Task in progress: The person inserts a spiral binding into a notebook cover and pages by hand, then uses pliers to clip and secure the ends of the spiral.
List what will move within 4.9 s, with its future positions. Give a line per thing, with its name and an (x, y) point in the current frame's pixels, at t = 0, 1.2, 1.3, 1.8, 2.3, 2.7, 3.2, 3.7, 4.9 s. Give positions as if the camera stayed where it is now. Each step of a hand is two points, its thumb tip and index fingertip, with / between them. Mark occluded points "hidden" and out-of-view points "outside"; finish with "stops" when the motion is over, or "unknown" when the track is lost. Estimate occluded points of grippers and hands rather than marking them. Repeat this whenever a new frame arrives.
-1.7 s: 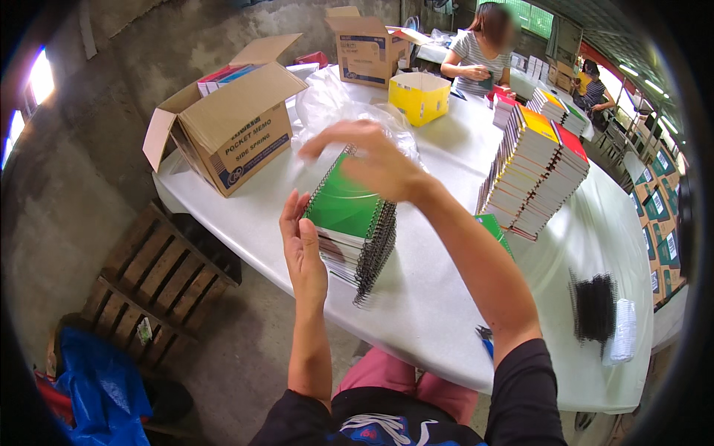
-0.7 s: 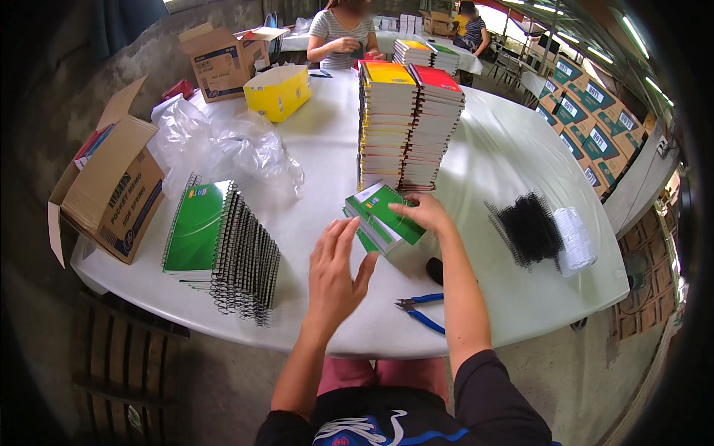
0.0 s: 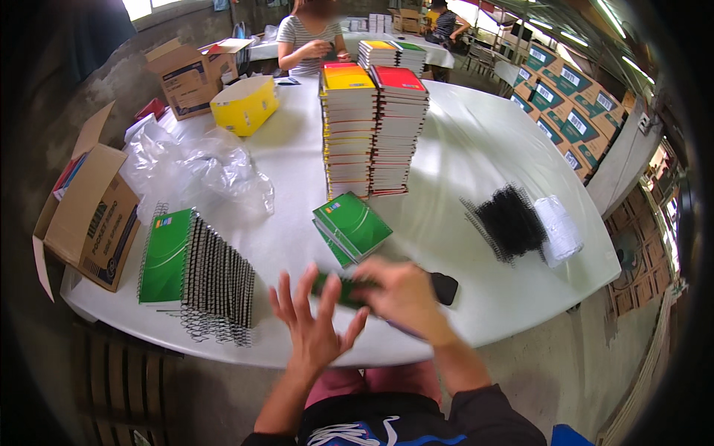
green pocket notebook: (344, 290) (344, 316) (347, 314) (351, 314) (351, 317) (353, 317) (350, 315) (350, 313) (349, 321)
black rubber pad: (441, 288) (441, 288) (441, 288) (441, 288) (441, 288) (441, 288) (441, 288) (441, 288) (452, 260)
black spiral coil: hidden (459, 238) (454, 316) (410, 310) (409, 313) (408, 326) (419, 309) (414, 317) (419, 338)
left hand: (366, 308)/(337, 270) (385, 319)/(355, 310) (386, 319)/(355, 309) (382, 323)/(352, 300) (382, 326)/(357, 298) (387, 322)/(357, 307) (386, 317)/(354, 311) (381, 319)/(353, 308) (378, 331)/(342, 315)
right hand: (367, 287)/(368, 269) (476, 255)/(458, 218) (437, 296)/(419, 269) (388, 318)/(388, 302) (388, 317)/(386, 299) (395, 333)/(382, 308) (399, 314)/(395, 301) (392, 321)/(386, 312) (447, 283)/(454, 246)

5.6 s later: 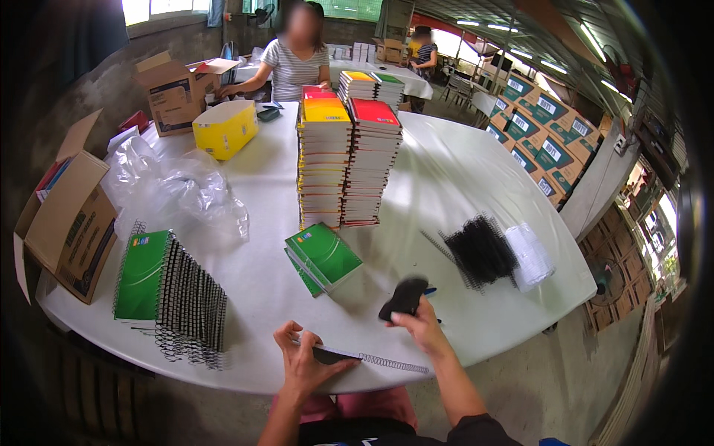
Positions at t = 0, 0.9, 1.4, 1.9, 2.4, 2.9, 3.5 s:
green pocket notebook: (325, 351) (319, 346) (320, 343) (314, 344) (328, 340) (336, 331) (340, 328)
blue-handled pliers: (427, 292) (427, 292) (427, 292) (427, 292) (427, 292) (389, 319) (341, 356)
black rubber pad: (404, 300) (368, 335) (352, 332) (323, 357) (361, 268) (380, 276) (380, 276)
black spiral coil: (390, 363) (381, 364) (364, 354) (347, 354) (341, 333) (349, 319) (353, 316)
left hand: (350, 360)/(315, 345) (344, 358)/(317, 341) (346, 353)/(309, 327) (340, 350)/(293, 321) (325, 336)/(298, 321) (312, 328)/(304, 319) (333, 333)/(322, 317)
right hand: (391, 321)/(389, 312) (372, 343)/(362, 338) (361, 331)/(348, 321) (335, 335)/(321, 327) (380, 274)/(373, 260) (411, 328)/(418, 297) (361, 366)/(358, 341)

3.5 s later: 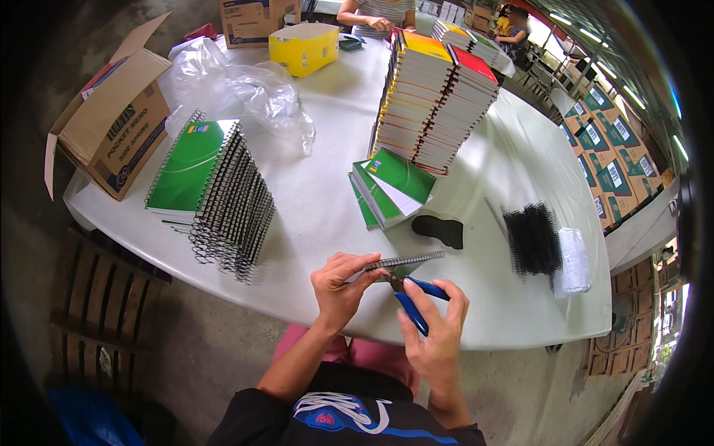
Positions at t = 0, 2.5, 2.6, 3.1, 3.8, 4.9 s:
green pocket notebook: (386, 270) (189, 161) stops
green pocket notebook: (396, 181) (400, 182) (399, 200) (351, 248) (358, 246) (357, 218)
blue-handled pliers: (413, 294) (445, 291) stops
black spiral coil: (402, 261) (218, 166) stops
left hand: (380, 272)/(375, 251) (316, 278)/(284, 240) (318, 283)/(280, 240) (304, 266)/(279, 228) (361, 257)/(352, 231) (397, 259)/(365, 227)
right hand: (401, 314)/(408, 287) (408, 189)/(424, 158) (415, 214)/(427, 175) (373, 287)/(374, 263) (385, 285)/(386, 251) (379, 253)/(385, 230)

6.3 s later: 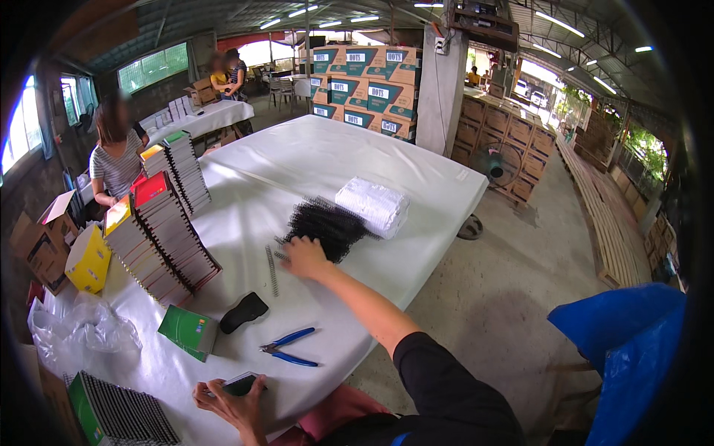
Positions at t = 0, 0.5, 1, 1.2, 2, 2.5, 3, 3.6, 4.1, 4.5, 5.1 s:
green pocket notebook: (238, 386) (242, 387) (245, 379) (242, 389) (242, 385) (241, 365) (237, 357) (247, 385) (243, 390) stops
black rubber pad: (243, 312) (243, 312) (243, 312) (243, 312) (243, 312) (243, 312) (243, 312) (252, 305) (281, 367) (281, 379) (282, 359)
black spiral coil: (272, 271) (272, 271) (281, 242) (237, 278) (274, 362) hidden hidden (299, 367) (305, 379) (302, 382) (286, 377)
left hand: (257, 380)/(219, 384) (264, 375)/(228, 384) (275, 369)/(250, 372) (270, 374)/(249, 376) (272, 369)/(246, 374) (270, 345)/(246, 352) (263, 342)/(242, 347) (269, 379)/(239, 382) (268, 383)/(237, 390) stops
right hand: (288, 267)/(290, 254) (251, 255)/(259, 237) (285, 249)/(274, 228) (266, 280)/(245, 267) (275, 360)/(270, 362) (268, 339)/(263, 334) (257, 345)/(248, 339) (268, 301)/(252, 294) (272, 362)/(261, 365) (266, 365)/(254, 368) (267, 362)/(253, 365)

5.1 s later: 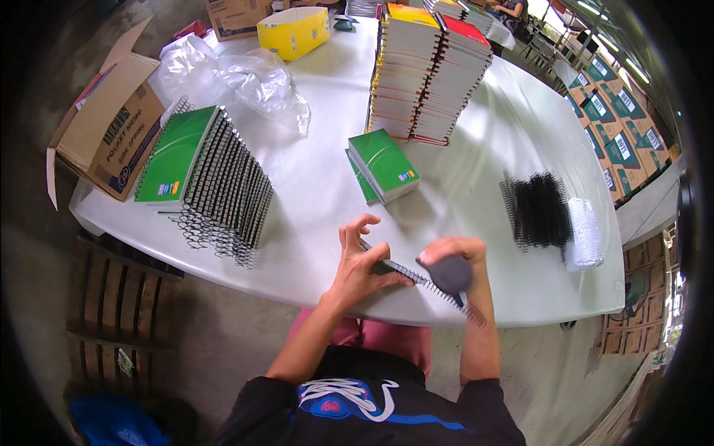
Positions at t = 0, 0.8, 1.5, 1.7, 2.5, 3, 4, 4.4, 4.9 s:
green pocket notebook: (383, 263) (382, 250) (384, 260) (379, 264) (378, 266) (371, 257) (388, 237) (398, 226) (394, 220)
blue-handled pliers: (457, 297) (457, 297) (457, 297) (457, 297) (457, 297) (457, 297) (461, 272) (461, 275) (424, 283)
black rubber pad: (450, 273) (432, 271) (472, 285) (463, 276) (421, 269) (389, 261) (452, 216) stops
black spiral coil: (441, 292) (420, 237) (427, 266) (432, 283) (425, 291) (409, 279) (408, 233) (410, 227) (409, 219)
left hand: (409, 281)/(384, 257) (397, 252)/(387, 242) (403, 268)/(390, 255) (402, 280)/(384, 263) (395, 281)/(373, 260) (391, 273)/(353, 232) (393, 243)/(365, 214) (405, 242)/(368, 207) (397, 242)/(365, 218)
right hand: (432, 261)/(424, 254) (423, 290)/(440, 261) (444, 303)/(458, 274) (445, 266)/(444, 255) (418, 266)/(412, 255) (400, 256)/(394, 244) (450, 286)/(469, 261) (446, 287)/(458, 248) (412, 295)/(419, 258)

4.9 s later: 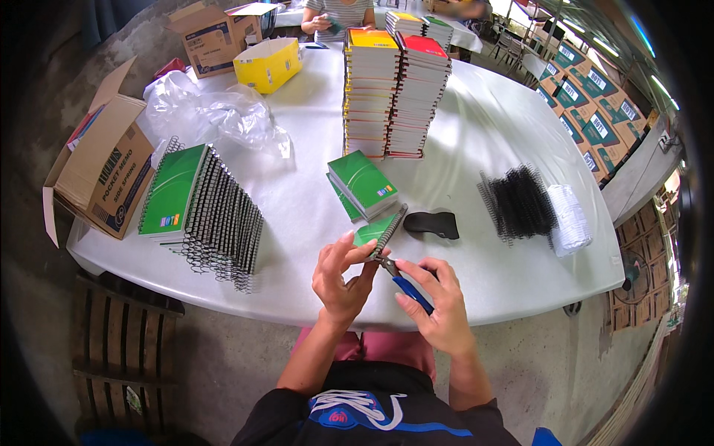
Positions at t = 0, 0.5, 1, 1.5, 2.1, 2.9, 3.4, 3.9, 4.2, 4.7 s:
green pocket notebook: (376, 234) (360, 240) (286, 236) (130, 162) (175, 187) stops
green pocket notebook: (363, 181) (363, 181) (363, 181) (363, 181) (363, 181) (389, 174) (346, 268) (348, 264) (355, 261) (355, 260)
blue-handled pliers: (406, 284) (427, 277) hidden hidden (453, 272) stops
black spiral coil: (389, 231) (366, 230) (246, 224) (189, 194) (156, 175) stops
black spiral coil: hidden hidden hidden hidden hidden hidden (485, 190) (468, 193) (421, 253) (407, 269)
left hand: (381, 253)/(347, 233) (352, 244)/(299, 226) (227, 273)/(190, 270) (133, 238)/(134, 209) (143, 234)/(143, 209) (371, 214)/(349, 186) (358, 273)/(356, 257) (390, 271)/(364, 255) stops
right hand: (400, 299)/(402, 264) (419, 293)/(429, 263) (313, 196)/(328, 134) (143, 141)/(128, 138) (293, 124)/(301, 103) (405, 175)/(413, 176) (482, 206)/(490, 189) (472, 202)/(468, 188) (411, 257)/(407, 244) (400, 270)/(391, 255)

